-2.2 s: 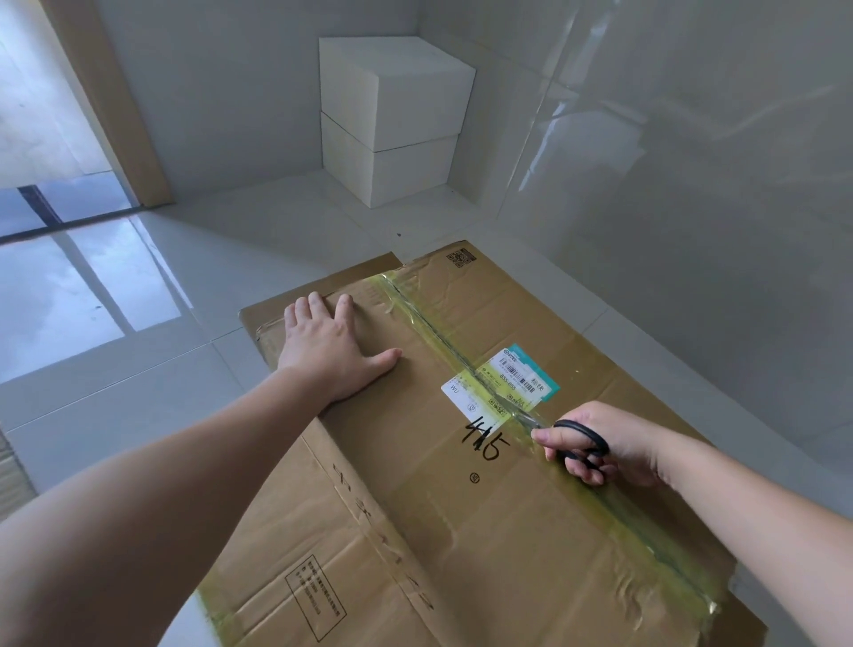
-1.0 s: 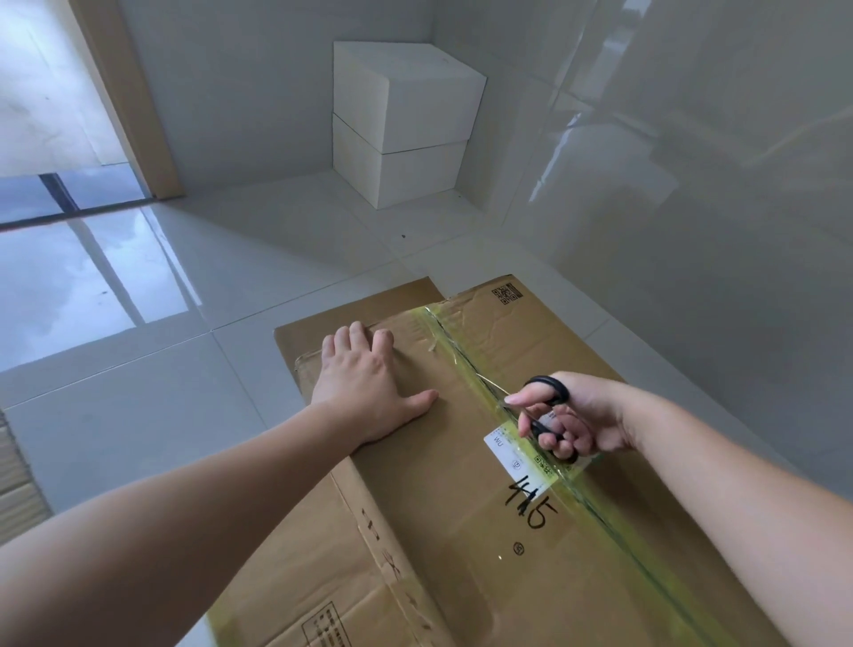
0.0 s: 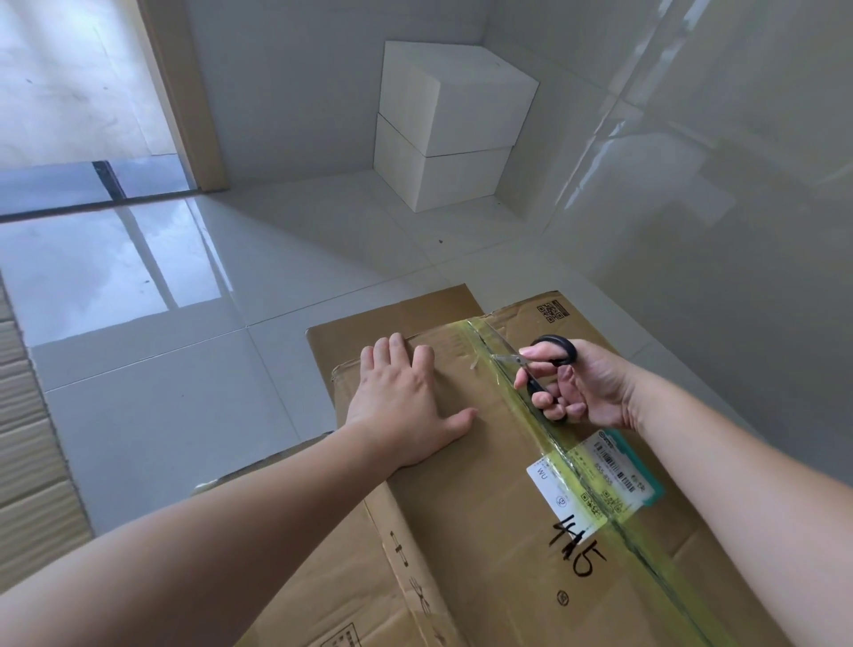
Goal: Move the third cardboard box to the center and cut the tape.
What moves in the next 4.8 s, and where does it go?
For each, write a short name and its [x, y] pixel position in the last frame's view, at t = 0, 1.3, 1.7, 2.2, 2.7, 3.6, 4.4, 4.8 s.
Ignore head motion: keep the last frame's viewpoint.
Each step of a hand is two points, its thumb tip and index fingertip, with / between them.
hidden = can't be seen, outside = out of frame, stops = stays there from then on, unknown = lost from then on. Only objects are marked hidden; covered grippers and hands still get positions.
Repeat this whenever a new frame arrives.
brown cardboard box: [546, 507] [552, 505] [553, 504] [551, 499] [572, 506] [576, 538] [578, 498] [584, 497]
black-handled scissors: [533, 371] [535, 355] [545, 380] [518, 351] [614, 413] [828, 642] [677, 469] [565, 569]
left hand: [473, 407]/[422, 359] [453, 375]/[423, 358] [450, 375]/[425, 359] [450, 378]/[424, 362] [455, 354]/[431, 324] [528, 340]/[472, 308] [507, 446]/[444, 339] [526, 354]/[499, 318]
right hand: [519, 359]/[516, 387] [518, 350]/[514, 373] [531, 374]/[526, 394] [498, 347]/[503, 367] [584, 430]/[603, 435] [791, 625]/outside [646, 466]/[680, 451] [536, 635]/[561, 532]

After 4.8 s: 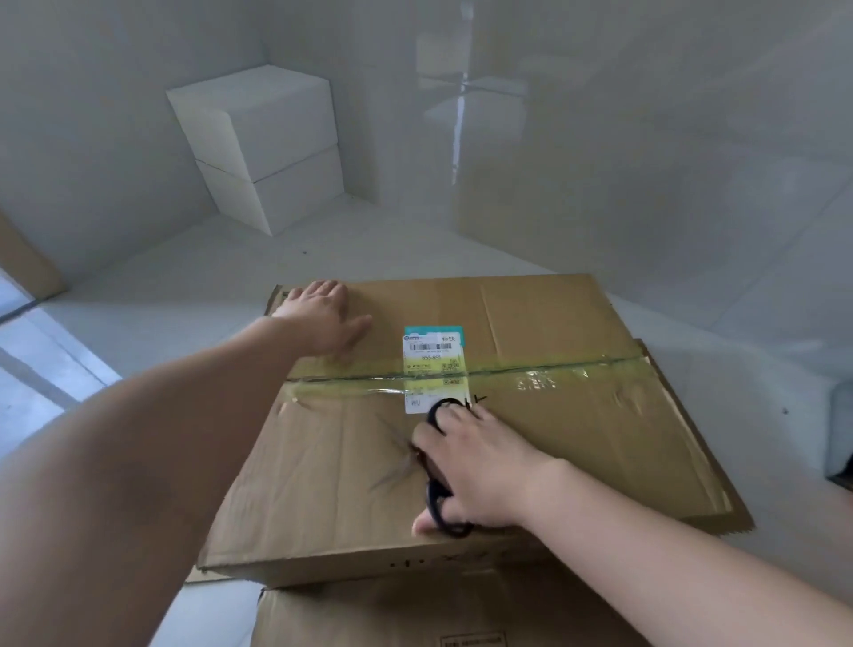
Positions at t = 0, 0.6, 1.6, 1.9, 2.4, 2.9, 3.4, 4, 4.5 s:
brown cardboard box: [446, 407] [441, 407] [408, 383] [472, 394] [500, 398] [510, 399] [510, 400] [521, 403] [493, 398]
black-handled scissors: [429, 467] [435, 464] [477, 395] [613, 444] [694, 533] [718, 533] [724, 526] [673, 512] [610, 528]
left hand: [369, 316]/[343, 295] [379, 302]/[344, 288] [327, 385]/[266, 365] [475, 428]/[451, 397] [580, 513]/[548, 494] [578, 501]/[553, 504] [576, 496]/[551, 499] [564, 473]/[530, 478] [484, 454]/[458, 449]
right hand: [413, 526]/[423, 441] [444, 531]/[430, 444] [489, 401]/[479, 392] [624, 457]/[610, 434] [698, 545]/[668, 506] [727, 541]/[690, 500] [729, 537]/[700, 499] [679, 522]/[648, 485] [622, 555]/[632, 526]

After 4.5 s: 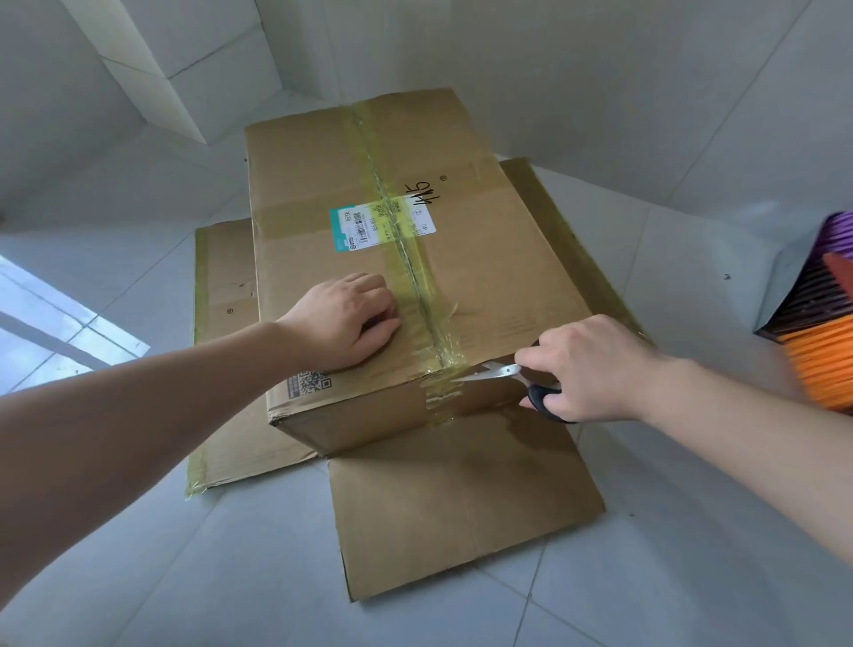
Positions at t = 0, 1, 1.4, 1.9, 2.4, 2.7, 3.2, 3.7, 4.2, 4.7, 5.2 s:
black-handled scissors: [520, 375] [517, 372] [518, 379] [496, 391] [493, 395] [484, 395] [492, 400] [519, 393] [524, 390] [496, 397] [497, 408]
left hand: [397, 318]/[380, 320] [402, 368]/[376, 373] [398, 366]/[376, 371] [391, 362]/[370, 369] [393, 359]/[370, 369] [392, 361]/[369, 371] [402, 351]/[375, 360] [397, 363]/[378, 374] [401, 361]/[381, 371] stops
right hand: [528, 395]/[539, 372] [541, 391]/[549, 368] [532, 408]/[555, 381] [489, 423]/[520, 394] [504, 442]/[533, 414] [469, 429]/[509, 406] [473, 428]/[515, 407] [526, 414]/[528, 389] [547, 409]/[555, 397] [492, 421]/[512, 401] [499, 413]/[517, 418]

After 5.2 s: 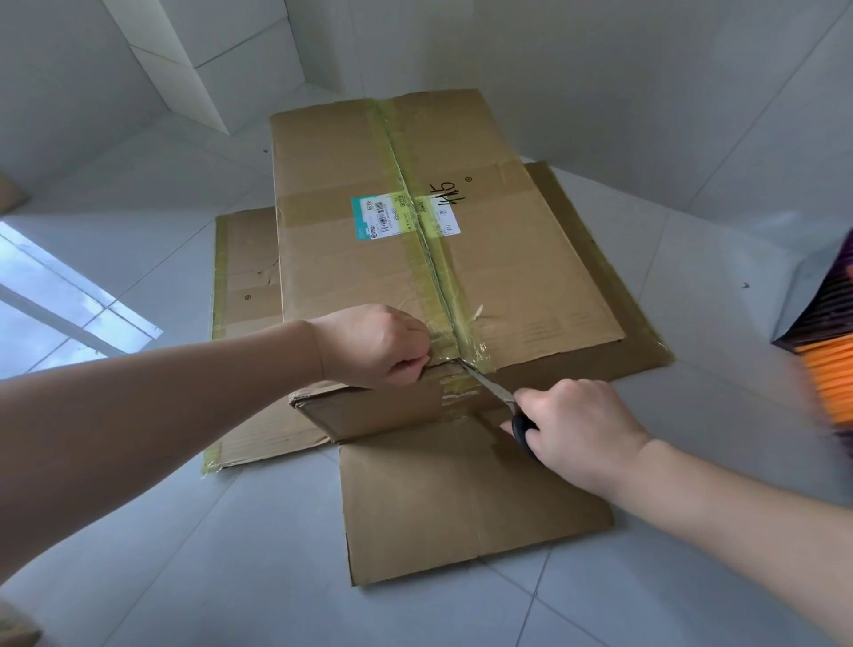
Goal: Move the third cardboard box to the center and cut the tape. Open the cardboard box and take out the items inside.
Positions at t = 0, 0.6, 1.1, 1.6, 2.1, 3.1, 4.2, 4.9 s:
black-handled scissors: [512, 404] [505, 423] [506, 403] [499, 369] [502, 338] [724, 230] hidden [683, 262]
left hand: [420, 349]/[399, 357] [421, 350]/[400, 358] [456, 380]/[441, 360] [463, 355]/[458, 342] [459, 330]/[461, 314] [645, 213]/[648, 188] [566, 209]/[569, 212] [397, 248]/[441, 246]
right hand: [513, 410]/[531, 416] [522, 457]/[547, 447] [551, 429]/[552, 420] [512, 382]/[508, 362] [518, 357]/[517, 341] [717, 251]/[720, 254] [629, 199]/[628, 208] [432, 270]/[442, 249]

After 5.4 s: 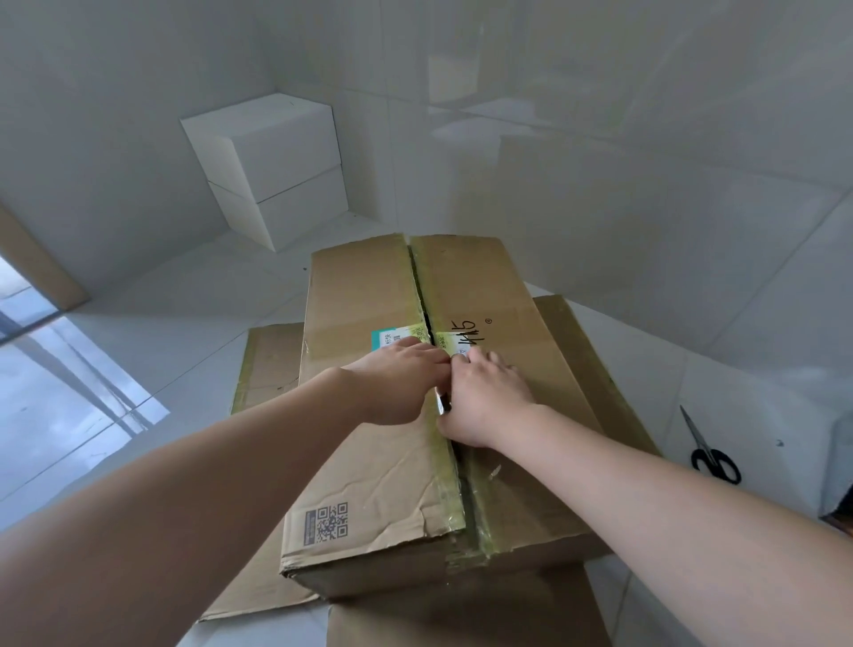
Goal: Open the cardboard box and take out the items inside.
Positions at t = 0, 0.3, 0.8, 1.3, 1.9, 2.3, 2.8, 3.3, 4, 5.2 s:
brown cardboard box: [437, 407] [442, 407] [437, 398] [435, 402] [431, 407] [436, 404] [437, 421] [427, 445] [427, 438] [401, 365]
left hand: [415, 386]/[450, 387] [417, 346]/[417, 360] [293, 343]/[279, 309] [320, 367]/[290, 317] [310, 385]/[297, 348] [317, 365]/[295, 333] [273, 325]/[241, 304] [261, 395]/[212, 385] [314, 380]/[287, 356] [318, 341]/[298, 293]
right hand: [443, 412]/[454, 376] [466, 378]/[459, 348] [613, 338]/[597, 287] [556, 367]/[580, 322] [556, 364]/[568, 329] [483, 373]/[505, 399] [505, 376]/[550, 395] outside/[487, 504] [459, 611]/[477, 555] [383, 248]/[393, 192]

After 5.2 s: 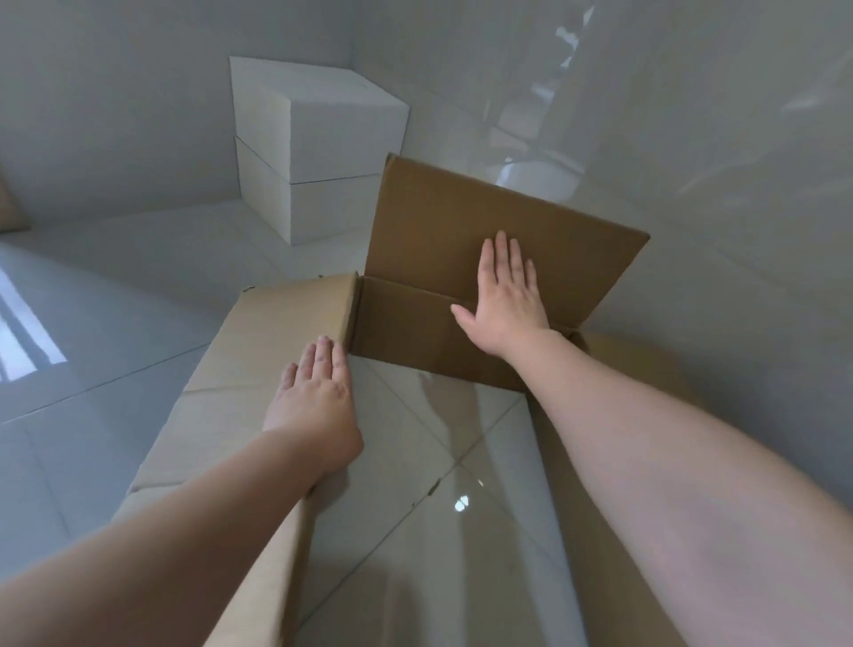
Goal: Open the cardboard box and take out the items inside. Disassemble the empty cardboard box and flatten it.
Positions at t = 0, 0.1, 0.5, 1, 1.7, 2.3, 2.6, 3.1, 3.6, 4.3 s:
brown cardboard box: [433, 460] [437, 454] [430, 465] [459, 565] [471, 577] [500, 533] [529, 511] [668, 500] [676, 423] [612, 509]
left hand: [342, 408]/[333, 332] [339, 398]/[332, 324] [331, 401]/[331, 326] [338, 432]/[338, 353] [283, 416]/[165, 411] [250, 353]/[139, 325] [259, 313]/[233, 315] [428, 32]/[445, 85] outside [570, 214]/[529, 160]
right hand: [454, 302]/[490, 239] [444, 293]/[480, 236] [441, 329]/[459, 294] [585, 442]/[601, 380] [664, 461]/[711, 464] [718, 452]/[829, 440] [797, 443]/[796, 414] outside outside outside/[776, 290]

